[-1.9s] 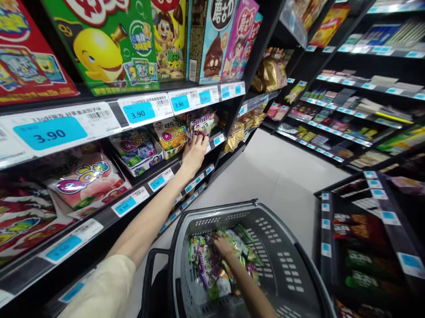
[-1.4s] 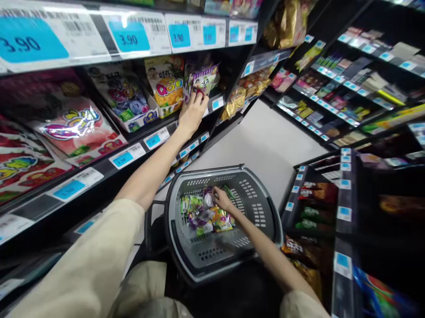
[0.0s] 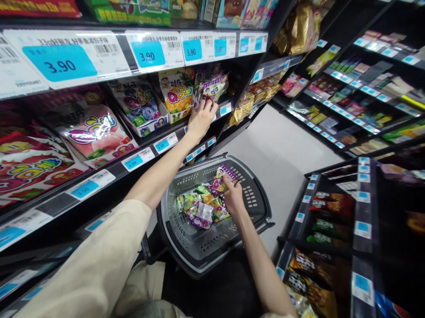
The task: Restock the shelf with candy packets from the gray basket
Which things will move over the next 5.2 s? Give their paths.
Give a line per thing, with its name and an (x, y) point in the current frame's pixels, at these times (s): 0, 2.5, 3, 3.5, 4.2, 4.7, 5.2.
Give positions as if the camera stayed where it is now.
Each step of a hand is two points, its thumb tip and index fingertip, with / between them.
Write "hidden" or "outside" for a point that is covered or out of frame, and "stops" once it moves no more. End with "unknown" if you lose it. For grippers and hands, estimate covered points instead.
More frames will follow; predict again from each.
purple grape candy packet: (224, 178) (200, 89) hidden hidden hidden hidden hidden
purple grape candy packet: (201, 215) (201, 215) (201, 215) (201, 215) (201, 215) (215, 193) (238, 156)
left hand: (208, 117)/(217, 104) (212, 115)/(213, 101) (212, 117)/(211, 111) (213, 118)/(218, 101) (210, 114)/(215, 105) (208, 118)/(215, 106) (231, 131)/(241, 129)
right hand: (226, 175)/(225, 175) (191, 58)/(192, 55) unknown

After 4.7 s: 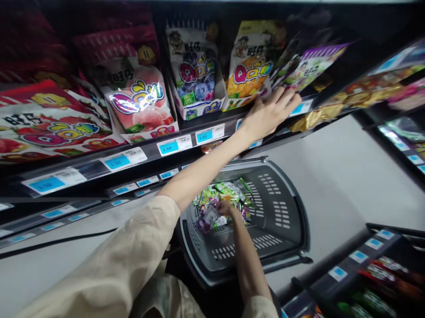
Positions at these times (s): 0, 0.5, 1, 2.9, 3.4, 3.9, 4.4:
purple grape candy packet: (240, 199) (296, 174) (307, 171) hidden (321, 77) hidden hidden
left hand: (278, 113)/(295, 97) (317, 144)/(334, 145) (335, 173)/(341, 174) (266, 125)/(272, 120) (275, 129)/(289, 114) (274, 130)/(288, 119) (269, 126)/(282, 119)

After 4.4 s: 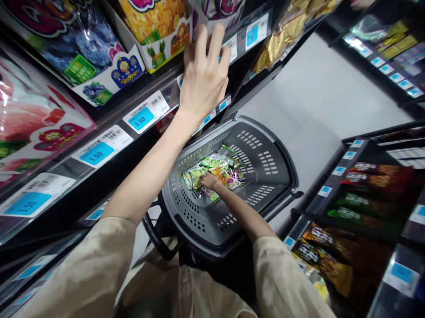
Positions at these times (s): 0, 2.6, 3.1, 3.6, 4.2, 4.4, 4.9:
purple grape candy packet: hidden (235, 178) (231, 176) (241, 172) (277, 155) (277, 161) (279, 152)
left hand: (219, 76)/(231, 61) (225, 81)/(234, 61) (227, 77)/(235, 66) (224, 81)/(233, 65) (242, 133)/(267, 129) (267, 137)/(270, 141) (301, 101)/(273, 116)
right hand: (205, 185)/(203, 187) (264, 112)/(258, 115) (232, 176)/(237, 171) unknown

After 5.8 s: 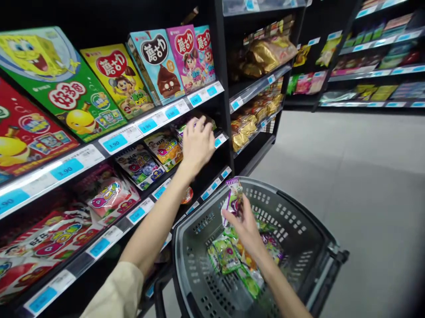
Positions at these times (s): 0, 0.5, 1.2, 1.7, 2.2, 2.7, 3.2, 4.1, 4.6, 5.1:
purple grape candy packet: (232, 201) (231, 200) (189, 127) (191, 138) stops
purple grape candy packet: (271, 247) (271, 247) (271, 247) (271, 247) (271, 247) (271, 247) (265, 243) (250, 211) (250, 222) (239, 199)
left hand: (213, 135)/(214, 129) (199, 125)/(196, 121) (192, 148)/(189, 132) (194, 151)/(192, 137) (194, 151)/(191, 133) (197, 155)/(192, 131) (197, 152)/(194, 134) (231, 194)/(234, 176) (231, 231)/(248, 216) (230, 187)/(236, 194)
right hand: (225, 208)/(240, 190) (224, 207)/(236, 189) (186, 125)/(190, 116) (168, 126)/(174, 127) (190, 117)/(193, 116) (266, 235)/(264, 232) (261, 261)/(269, 237) (249, 204)/(258, 214) (257, 209)/(261, 220) (249, 200)/(256, 195)

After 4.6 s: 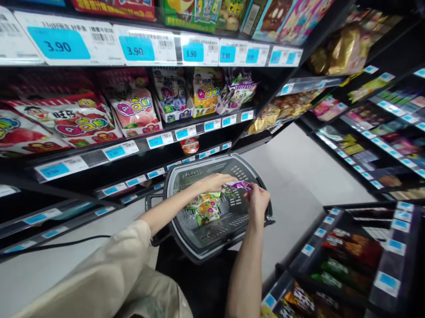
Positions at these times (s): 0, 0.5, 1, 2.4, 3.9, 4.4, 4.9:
purple grape candy packet: (239, 186) (244, 169) (252, 162) (247, 80) (240, 86) stops
yellow pineapple candy packet: (208, 209) (208, 209) (208, 209) (208, 209) (208, 209) (209, 204) (209, 197)
left hand: (221, 186)/(239, 182) (245, 158)/(243, 165) (250, 174)/(259, 150) (247, 75)/(239, 70) (248, 137)/(249, 132) (210, 214)/(210, 212) (208, 203)/(208, 191)
right hand: (251, 181)/(249, 188) (254, 173)/(254, 172) (257, 167)/(251, 166) (231, 169)/(222, 168) (234, 184)/(234, 185) unknown

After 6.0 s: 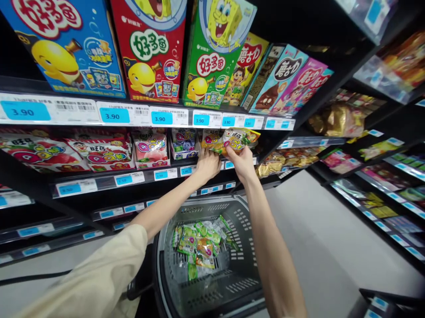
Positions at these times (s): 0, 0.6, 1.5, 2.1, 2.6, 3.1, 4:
purple grape candy packet: (242, 138) (242, 138) (242, 138) (242, 138) (230, 188) (220, 230) (262, 176)
yellow pineapple candy packet: (229, 141) (218, 144) (207, 136) (211, 138) (212, 142) stops
left hand: (220, 160)/(215, 157) (214, 162)/(215, 160) (224, 168)/(224, 156) (221, 161)/(220, 155) (227, 181)/(232, 178) (223, 214)/(233, 201) (273, 180)/(270, 178)
right hand: (226, 147)/(231, 144) (213, 143)/(221, 142) (213, 140)/(223, 130) (225, 151)/(222, 150) unknown

